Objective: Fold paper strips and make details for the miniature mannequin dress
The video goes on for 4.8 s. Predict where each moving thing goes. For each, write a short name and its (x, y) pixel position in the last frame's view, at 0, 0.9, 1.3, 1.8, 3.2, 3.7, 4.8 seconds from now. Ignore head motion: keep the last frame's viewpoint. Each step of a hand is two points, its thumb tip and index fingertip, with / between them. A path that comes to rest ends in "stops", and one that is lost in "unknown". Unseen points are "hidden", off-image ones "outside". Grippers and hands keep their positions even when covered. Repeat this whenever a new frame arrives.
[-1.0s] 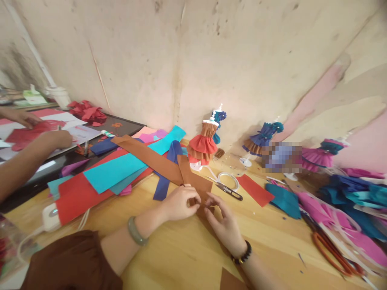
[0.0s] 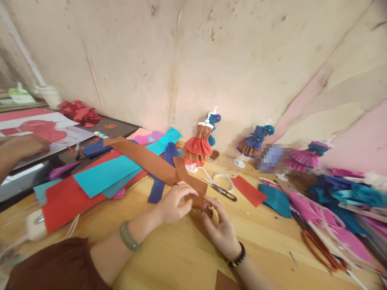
long brown paper strip: (172, 175) (160, 175) (163, 174) (161, 173) (156, 178) stops
left hand: (189, 202)/(198, 199) (193, 207)/(198, 204) (190, 204)/(198, 188) (188, 190)/(192, 182) (190, 201)/(195, 203) (194, 204)/(197, 200) (194, 200)/(196, 198)
right hand: (205, 213)/(203, 199) (206, 214)/(202, 199) (209, 212)/(200, 212) (203, 218)/(196, 211) (203, 209)/(198, 206) (203, 207)/(202, 201) (205, 204)/(201, 200)

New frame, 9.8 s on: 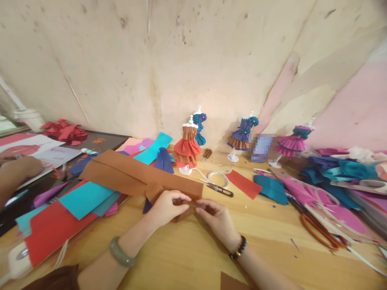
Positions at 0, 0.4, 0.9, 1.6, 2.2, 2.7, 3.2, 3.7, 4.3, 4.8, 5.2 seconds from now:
left hand: (188, 206)/(191, 201) (188, 206)/(191, 203) (188, 206)/(190, 204) (188, 208)/(189, 206) (191, 212)/(192, 209) (190, 208)/(190, 206) (187, 207)/(191, 205) (188, 203)/(190, 206) (191, 212)/(193, 206) (189, 209)/(192, 211) (188, 206)/(190, 203)
right hand: (196, 209)/(195, 204) (196, 208)/(195, 205) (197, 210)/(196, 207) (197, 210)/(196, 208) (196, 213)/(194, 212) (198, 210)/(198, 207) (201, 210)/(199, 204) (201, 211)/(199, 207) (196, 212)/(195, 203) (197, 211)/(196, 203) (199, 211)/(198, 208)

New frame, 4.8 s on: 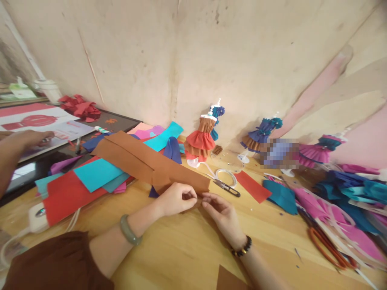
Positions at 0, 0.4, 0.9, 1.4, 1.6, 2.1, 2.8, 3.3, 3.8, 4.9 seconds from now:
left hand: (195, 200)/(197, 203) (194, 197)/(196, 195) (196, 200)/(199, 198) (197, 198)/(198, 195) (196, 197)/(198, 195) (194, 196)/(196, 194) (195, 196)/(194, 197) (197, 198)/(196, 197) (196, 199)/(196, 198) (196, 194)/(196, 193)

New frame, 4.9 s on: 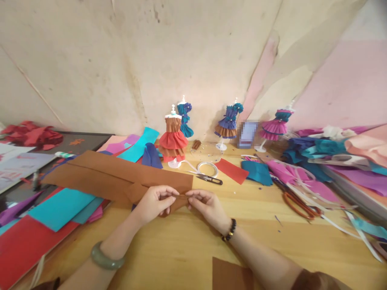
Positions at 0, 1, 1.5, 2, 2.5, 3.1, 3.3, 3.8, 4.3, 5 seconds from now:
long brown paper strip: (127, 191) (125, 195) (127, 193) (122, 197) (128, 200) (125, 203) (129, 201) (129, 201) (129, 209) (128, 209)
left hand: (177, 198)/(178, 197) (179, 203)/(176, 201) (179, 205)/(183, 202) (176, 206)/(185, 197) (178, 209)/(181, 211) (178, 210)/(183, 211) (176, 207)/(184, 204) (172, 204)/(181, 204) (178, 206)/(182, 201) (178, 202)/(180, 199)
right hand: (188, 200)/(186, 197) (185, 202)/(185, 202) (184, 205)/(182, 204) (185, 207)/(181, 205) (184, 210)/(183, 206) (183, 213)/(182, 211) (185, 210)/(185, 204) (188, 207)/(188, 205) (184, 207)/(186, 202) (185, 205)/(187, 201)

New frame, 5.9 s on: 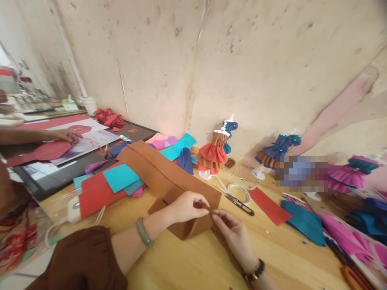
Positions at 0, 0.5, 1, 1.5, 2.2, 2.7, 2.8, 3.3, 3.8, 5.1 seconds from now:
left hand: (209, 214)/(209, 209) (207, 212)/(210, 210) (205, 209)/(211, 208) (202, 207)/(210, 208) (207, 217)/(214, 208) (207, 216)/(211, 216) (207, 215)/(211, 216) (206, 216)/(212, 213) (206, 216)/(213, 217) (205, 218)/(210, 216)
right hand: (213, 217)/(211, 214) (214, 216)/(211, 211) (216, 216)/(213, 210) (217, 217)/(214, 211) (215, 217)/(214, 205) (214, 218)/(214, 206) (213, 218)/(214, 206) (212, 218)/(211, 207) (213, 217)/(212, 210) (212, 220)/(211, 216)

